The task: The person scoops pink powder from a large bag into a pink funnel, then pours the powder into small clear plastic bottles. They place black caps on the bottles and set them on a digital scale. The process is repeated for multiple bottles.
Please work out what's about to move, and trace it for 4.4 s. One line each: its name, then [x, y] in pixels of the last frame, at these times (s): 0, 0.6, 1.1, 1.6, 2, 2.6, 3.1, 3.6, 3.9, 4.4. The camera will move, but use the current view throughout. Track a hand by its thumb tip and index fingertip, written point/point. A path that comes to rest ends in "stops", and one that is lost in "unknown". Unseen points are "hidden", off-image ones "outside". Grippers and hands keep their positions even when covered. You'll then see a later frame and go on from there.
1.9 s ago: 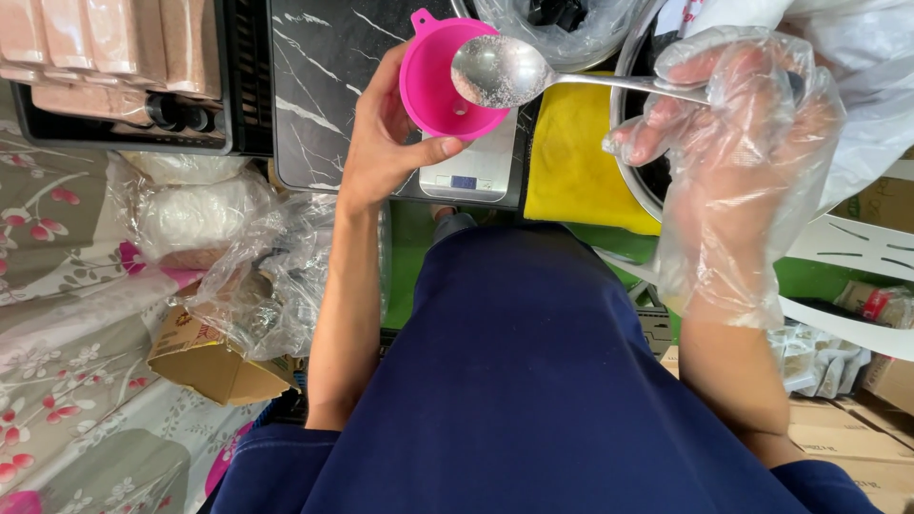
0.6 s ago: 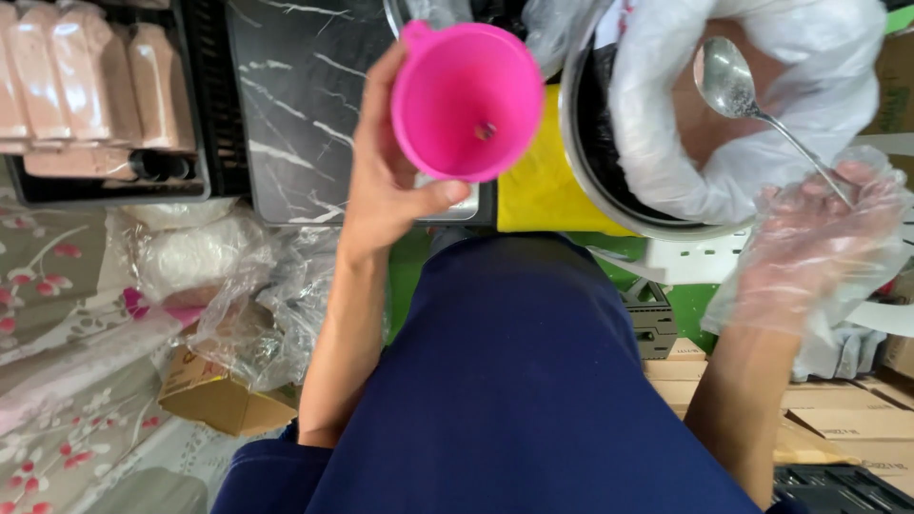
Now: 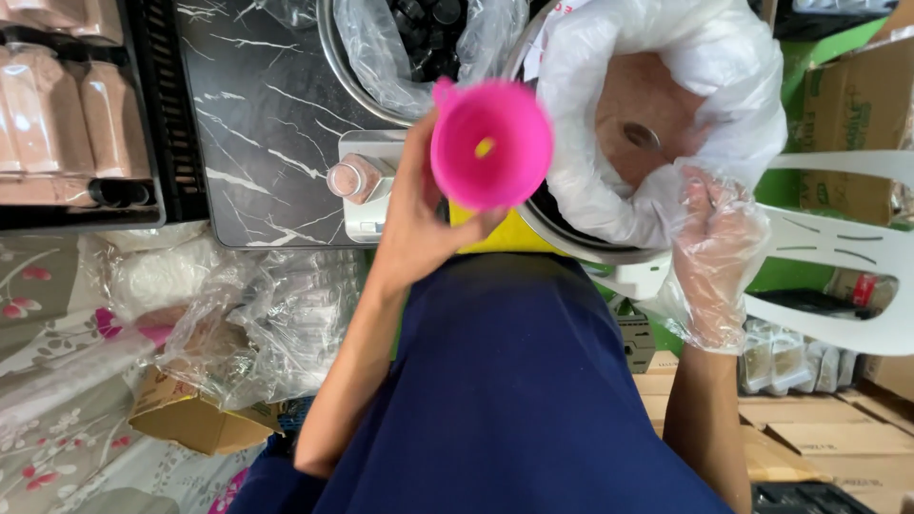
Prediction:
pink plastic funnel: [491, 144] [482, 209] [474, 207] stops
metal spoon: [651, 144] [611, 179] stops
clear plastic bottle of pink powder: [357, 178] [357, 178] [357, 178] [357, 178] [414, 216] [620, 247] [638, 226] [631, 223] [629, 225] [620, 227]
black bottle cap: hidden hidden hidden hidden [534, 158] [691, 139] [680, 131] [671, 126] [670, 136] [669, 161]
left hand: [507, 216]/[466, 116] [459, 238]/[488, 191] [327, 259]/[282, 212] [387, 221]/[361, 154] [440, 250]/[434, 188] [651, 233]/[633, 243] [661, 207]/[642, 227] [655, 204]/[638, 225] [654, 204]/[636, 222] [607, 274]/[610, 224]
right hand: [702, 181]/[687, 176] [639, 151]/[665, 135] [403, 36]/[397, 22] [428, 73]/[442, 59] [546, 174]/[546, 170] [689, 140]/[696, 146] [698, 129]/[699, 134] [671, 142]/[679, 133] [685, 139]/[689, 131] [704, 156]/[697, 141]

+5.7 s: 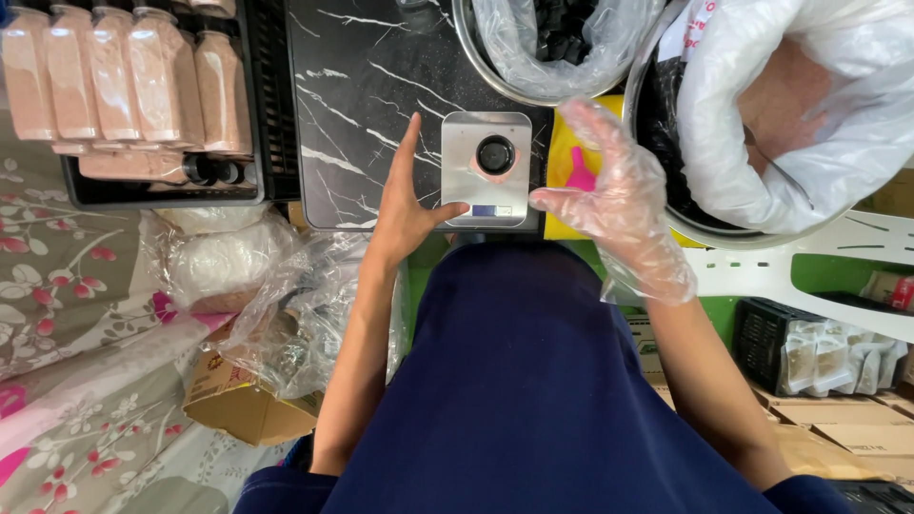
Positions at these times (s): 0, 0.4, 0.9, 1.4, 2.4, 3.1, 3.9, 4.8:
metal spoon: [765, 158] [765, 158] [765, 158] [765, 158] outside outside outside [802, 143]
clear plastic bottle of pink powder: [491, 161] [491, 161] [489, 162] [511, 158] [824, 124] [899, 99] [873, 104] [775, 155]
black bottle cap: [496, 154] [496, 154] [493, 156] [706, 204] outside outside outside [913, 158]
left hand: [470, 206]/[416, 115] [470, 203]/[425, 112] [500, 203]/[471, 115] [521, 191]/[503, 123] [755, 182]/[722, 115] [795, 158]/[769, 95] [781, 160]/[760, 101] [729, 206]/[720, 113]
right hand: [530, 196]/[578, 102] [524, 188]/[573, 103] [477, 196]/[485, 131] [716, 178]/[720, 176] outside outside outside [892, 157]/outside

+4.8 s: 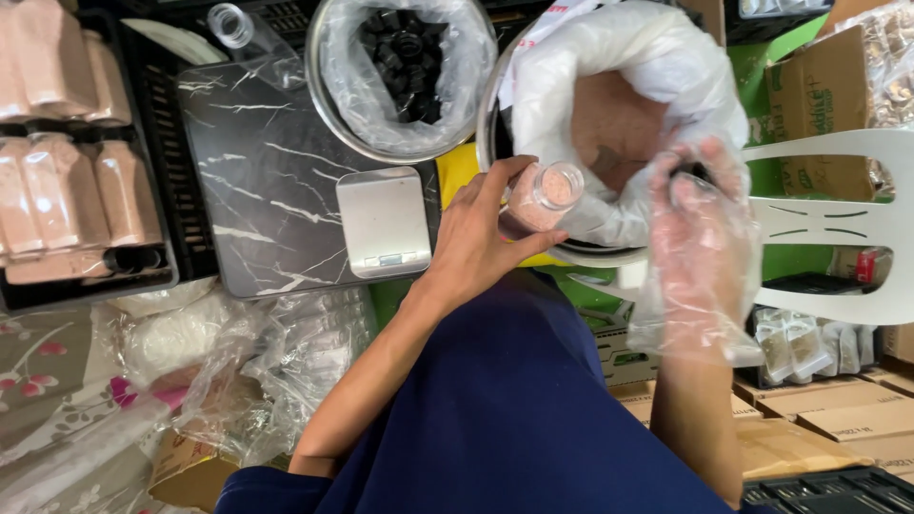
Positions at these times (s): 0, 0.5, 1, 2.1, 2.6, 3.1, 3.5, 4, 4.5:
metal spoon: [628, 160] [628, 160] [628, 160] [628, 160] [654, 160] [671, 149] [757, 140] [759, 150] [727, 150]
clear plastic bottle of pink powder: [540, 198] [373, 221] [366, 213] [371, 210] [423, 203] [544, 169] [593, 156] [611, 153] [610, 152]
black bottle cap: [691, 176] [362, 216] [356, 211] [368, 216] [551, 198] [709, 182] [828, 204] [826, 215] [775, 200]
left hand: [559, 237]/[530, 157] [405, 230]/[373, 195] [389, 245]/[342, 178] [400, 227]/[372, 174] [461, 229]/[421, 164] [559, 208]/[523, 143] [589, 195]/[559, 144] [595, 190]/[572, 141] [601, 189]/[573, 138]
right hand: [677, 177]/[704, 141] [332, 236]/[339, 187] [350, 246]/[365, 166] [354, 215]/[347, 191] [677, 150]/[702, 144] [744, 148]/[710, 150] [899, 157]/[824, 169] [894, 179]/[818, 183] [806, 158]/[785, 157]

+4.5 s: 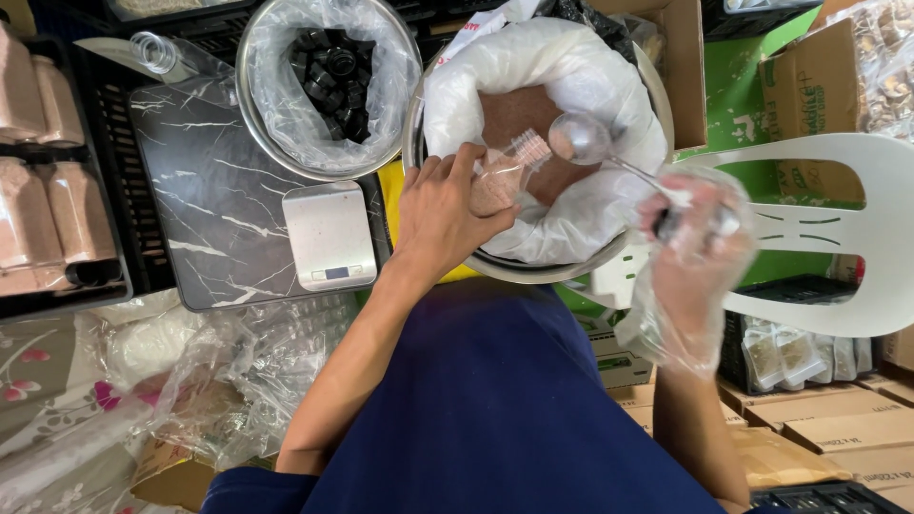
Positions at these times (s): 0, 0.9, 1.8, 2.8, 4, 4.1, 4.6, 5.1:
metal spoon: [631, 170] [551, 173] [551, 173] [551, 173] [566, 160] [572, 163] [604, 174] [639, 168]
clear plastic bottle of pink powder: [504, 176] [293, 246] [241, 250] [241, 250] [313, 227] [326, 224] [443, 191] [480, 179]
black bottle cap: [667, 224] [289, 227] [246, 248] [246, 248] hidden hidden [643, 221] [693, 239]
left hand: [514, 209]/[481, 158] [350, 257]/[305, 209] [283, 267]/[230, 208] [332, 383]/[348, 375] [357, 245]/[320, 202] [371, 243]/[322, 193] [465, 231]/[427, 177] [480, 214]/[454, 167]
right hand: [696, 181]/[676, 181] [294, 228]/[275, 195] [308, 264]/[306, 197] [308, 255]/[342, 191] [604, 167]/[602, 157] [594, 160]/[586, 148] [654, 185]/[663, 176] [750, 190]/[707, 208]

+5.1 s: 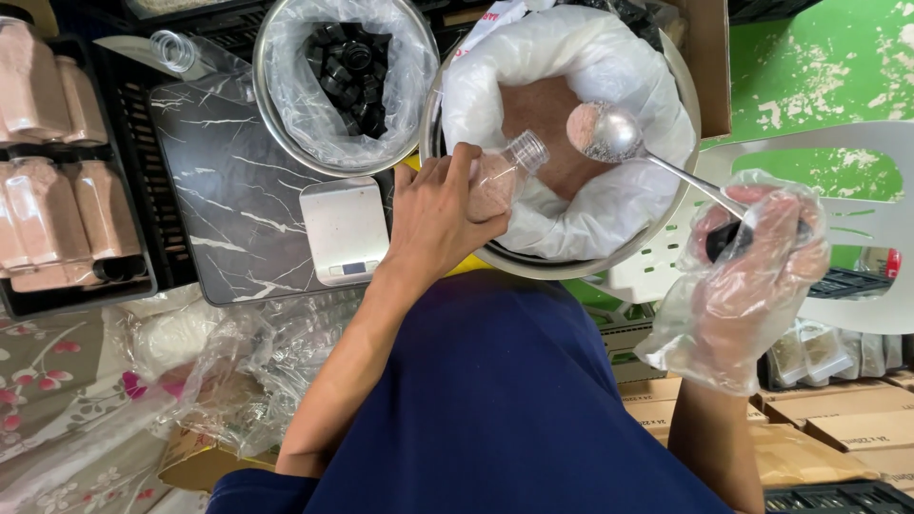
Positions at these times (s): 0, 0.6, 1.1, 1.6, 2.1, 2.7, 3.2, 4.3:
metal spoon: [665, 166] [657, 170] [650, 169] [591, 171] stops
clear plastic bottle of pink powder: [500, 177] [520, 170] [518, 172] [478, 201] [322, 252] [289, 244] [282, 241] [300, 235]
black bottle cap: [723, 240] [715, 243] [699, 246] [700, 221] [332, 252] [295, 241] [295, 241] [473, 221]
left hand: [499, 212]/[473, 164] [504, 205]/[482, 163] [502, 205]/[482, 168] [498, 234]/[461, 174] [381, 254]/[338, 220] [346, 255]/[294, 201] [292, 259]/[239, 223] [360, 236]/[325, 193]
right hand: [786, 191]/[739, 208] [780, 200]/[716, 207] [761, 209]/[702, 212] [661, 195]/[707, 176] [283, 274]/[299, 216] [282, 281]/[279, 195] [339, 270]/[348, 205] [459, 215]/[459, 214]

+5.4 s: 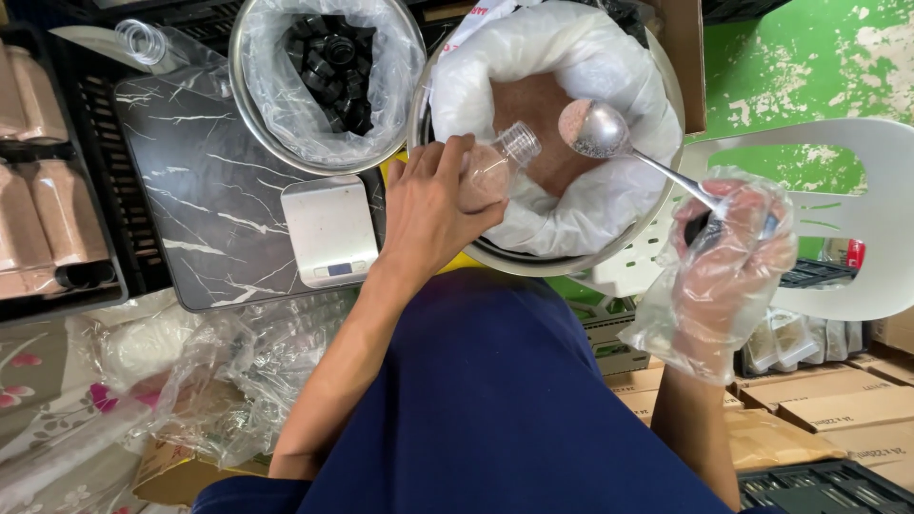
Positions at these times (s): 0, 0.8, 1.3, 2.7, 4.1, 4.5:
metal spoon: [648, 160] [644, 163] [643, 160] [428, 203] stops
clear plastic bottle of pink powder: [493, 168] [506, 162] [507, 160] [296, 240] [216, 250] [216, 250]
black bottle cap: [700, 228] [696, 228] [688, 227] [238, 249] [223, 248] [223, 248]
left hand: [499, 205]/[469, 150] [503, 192]/[479, 144] [500, 193]/[478, 147] [347, 243]/[309, 214] [356, 384]/[349, 383] [277, 303]/[289, 306]
right hand: [751, 190]/[706, 194] [748, 191]/[700, 198] [739, 195]/[692, 199] [239, 257]/[240, 210] [314, 264]/[356, 181] [281, 234]/[294, 182]

